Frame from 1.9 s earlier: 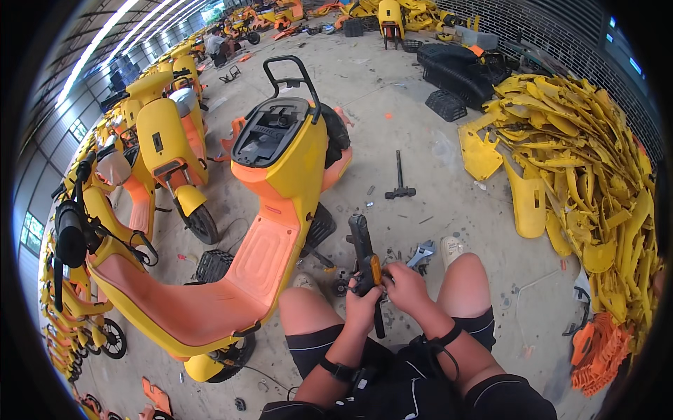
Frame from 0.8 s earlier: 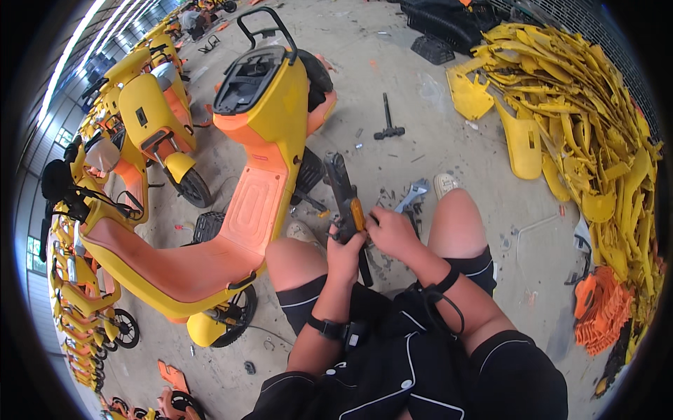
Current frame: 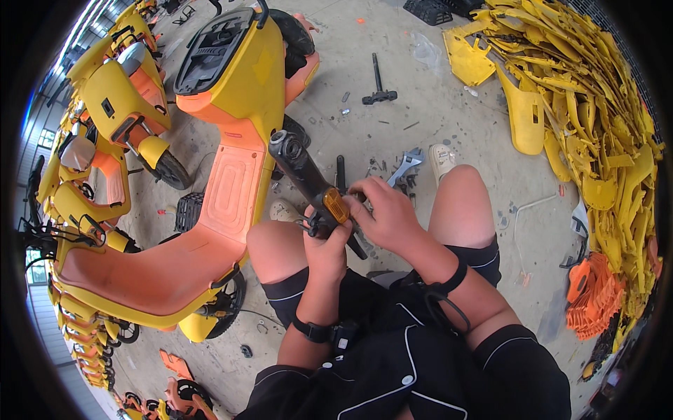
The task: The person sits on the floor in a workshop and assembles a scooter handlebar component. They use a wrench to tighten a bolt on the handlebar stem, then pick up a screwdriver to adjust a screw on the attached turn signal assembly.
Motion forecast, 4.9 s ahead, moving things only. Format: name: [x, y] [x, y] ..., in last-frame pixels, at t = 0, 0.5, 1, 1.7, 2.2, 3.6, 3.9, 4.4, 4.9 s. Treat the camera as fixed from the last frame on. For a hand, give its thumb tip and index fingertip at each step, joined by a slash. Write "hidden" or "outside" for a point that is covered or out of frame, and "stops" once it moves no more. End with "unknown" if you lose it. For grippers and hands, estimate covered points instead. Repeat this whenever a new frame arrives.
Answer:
black fork shock absorber with amber reflector: [324, 201] [313, 215] [304, 213] [296, 213] [287, 210] [332, 193] [336, 175] [338, 180] [333, 190]
small metal hex key: [357, 196] [363, 219] [348, 212] [331, 207] [369, 167] [353, 201] hidden hidden hidden
left hand: [347, 224]/[331, 193] [343, 234]/[324, 198] [326, 231]/[318, 202] [321, 230]/[315, 203] [307, 224]/[295, 211] [349, 213]/[338, 202] [352, 196]/[341, 188] [354, 198]/[344, 191] [349, 207]/[338, 197]
right hand: [351, 198]/[360, 197] [375, 199]/[365, 195] [357, 205]/[352, 194] [339, 212]/[342, 204] [375, 156]/[379, 160] [350, 195]/[354, 199] [354, 181]/[355, 178] [356, 186]/[357, 183] [350, 192]/[355, 191]

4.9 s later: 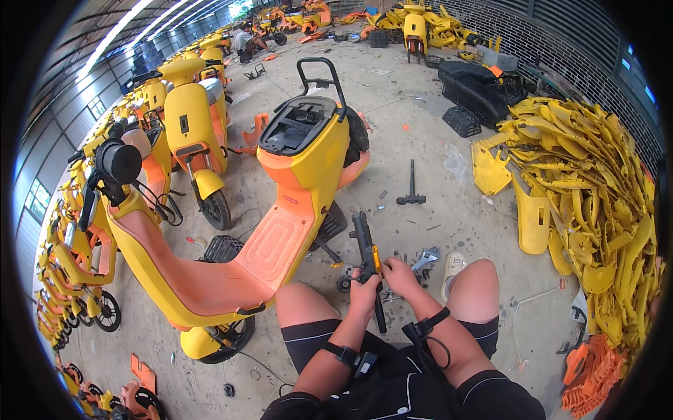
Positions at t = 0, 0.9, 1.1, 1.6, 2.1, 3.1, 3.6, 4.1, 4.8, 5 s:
right hand: [381, 265]/[384, 266] [383, 272]/[386, 268] [383, 275]/[384, 272] [383, 276]/[383, 267] [381, 275]/[382, 272] [385, 275]/[386, 274] [386, 276]/[388, 271] [386, 282]/[387, 277] stops

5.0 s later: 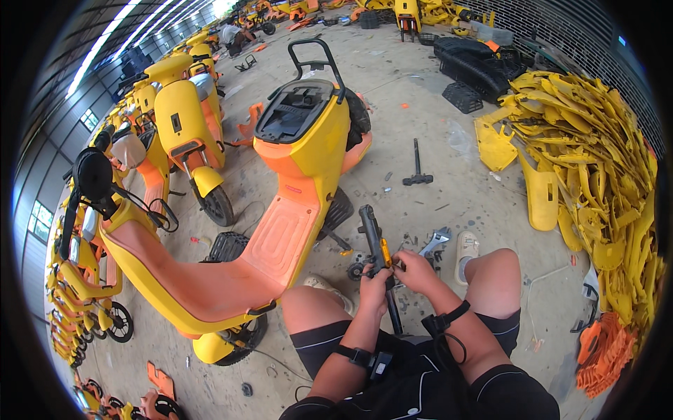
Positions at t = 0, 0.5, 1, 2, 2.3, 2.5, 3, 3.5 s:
black fork shock absorber with amber reflector: [379, 255] [364, 263] [356, 268] [351, 253] [359, 244] [360, 244] [303, 259] [270, 364]
left hand: [389, 270]/[382, 263] [377, 269]/[365, 262] [367, 272]/[359, 265] [358, 252]/[358, 252] [370, 253]/[368, 254] [374, 253]/[372, 256] [313, 258]/[315, 263] [261, 355]/[270, 355]
right hand: [396, 268]/[395, 260] [419, 282]/[421, 285] [426, 274]/[426, 277] [386, 288]/[392, 290] [390, 291]/[399, 292] [386, 285]/[392, 296] [413, 341]/[419, 344] [411, 202]/[412, 206]

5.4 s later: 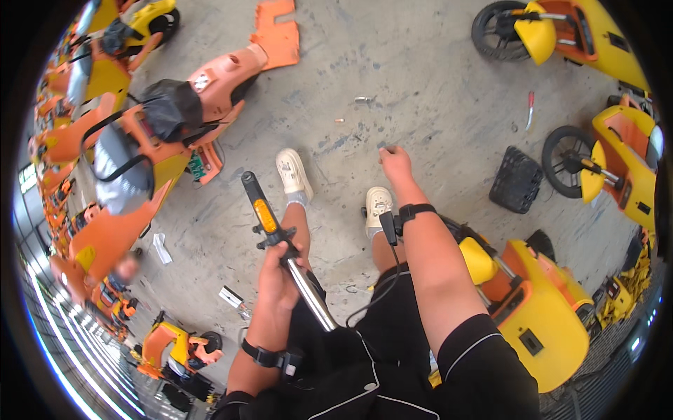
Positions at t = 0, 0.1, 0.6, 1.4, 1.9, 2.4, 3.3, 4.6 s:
black fork shock absorber with amber reflector: [276, 236] [285, 213] [265, 190] [184, 134] [438, 413] [479, 398] [508, 367] [496, 345]
short dark screwdriver bit: [385, 148] [385, 148] [358, 141] [357, 385] [356, 411] outside [473, 386] [472, 353]
left hand: [283, 242]/[288, 234] [297, 224]/[297, 219] [276, 196]/[273, 192] [197, 171]/[207, 139] [410, 419]/[429, 409] [467, 403]/[477, 395] [500, 378]/[507, 364] [492, 349]/[491, 345]
right hand: [384, 148]/[386, 150] [371, 147]/[375, 149] [355, 143]/[362, 143] [360, 383]/[356, 382] [358, 414]/[356, 411] outside [475, 384]/[473, 384] [473, 355]/[472, 354]

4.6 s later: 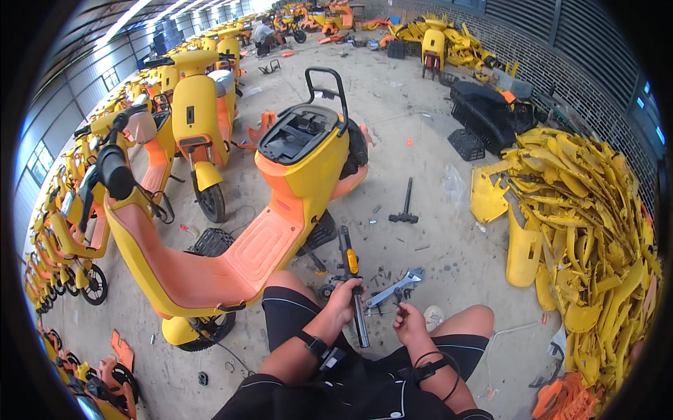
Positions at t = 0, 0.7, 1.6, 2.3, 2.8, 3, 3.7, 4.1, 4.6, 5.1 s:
black fork shock absorber with amber reflector: [352, 273] [350, 271] [358, 291] [362, 293] [361, 292] stops
short dark screwdriver bit: [401, 308] [401, 307] [372, 302] [373, 302] [375, 300] stops
left hand: [358, 280]/[356, 282] [365, 279]/[354, 266] [367, 306]/[363, 299] [366, 310]/[362, 303] [368, 311]/[363, 299] stops
right hand: [403, 305]/[402, 307] [413, 303]/[412, 303] [371, 307]/[373, 304] [369, 303]/[370, 299] [372, 302]/[373, 299] stops

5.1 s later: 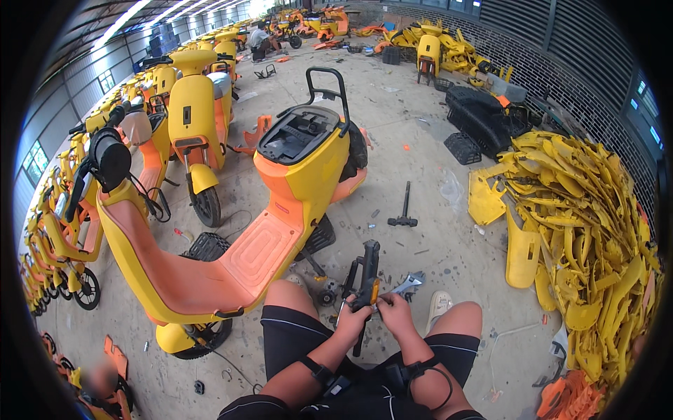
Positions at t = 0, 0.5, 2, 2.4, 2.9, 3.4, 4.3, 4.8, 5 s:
black fork shock absorber with amber reflector: [368, 289] [363, 290] [368, 296] [370, 297] [368, 289] [372, 288] [374, 282] [381, 278] [381, 280]

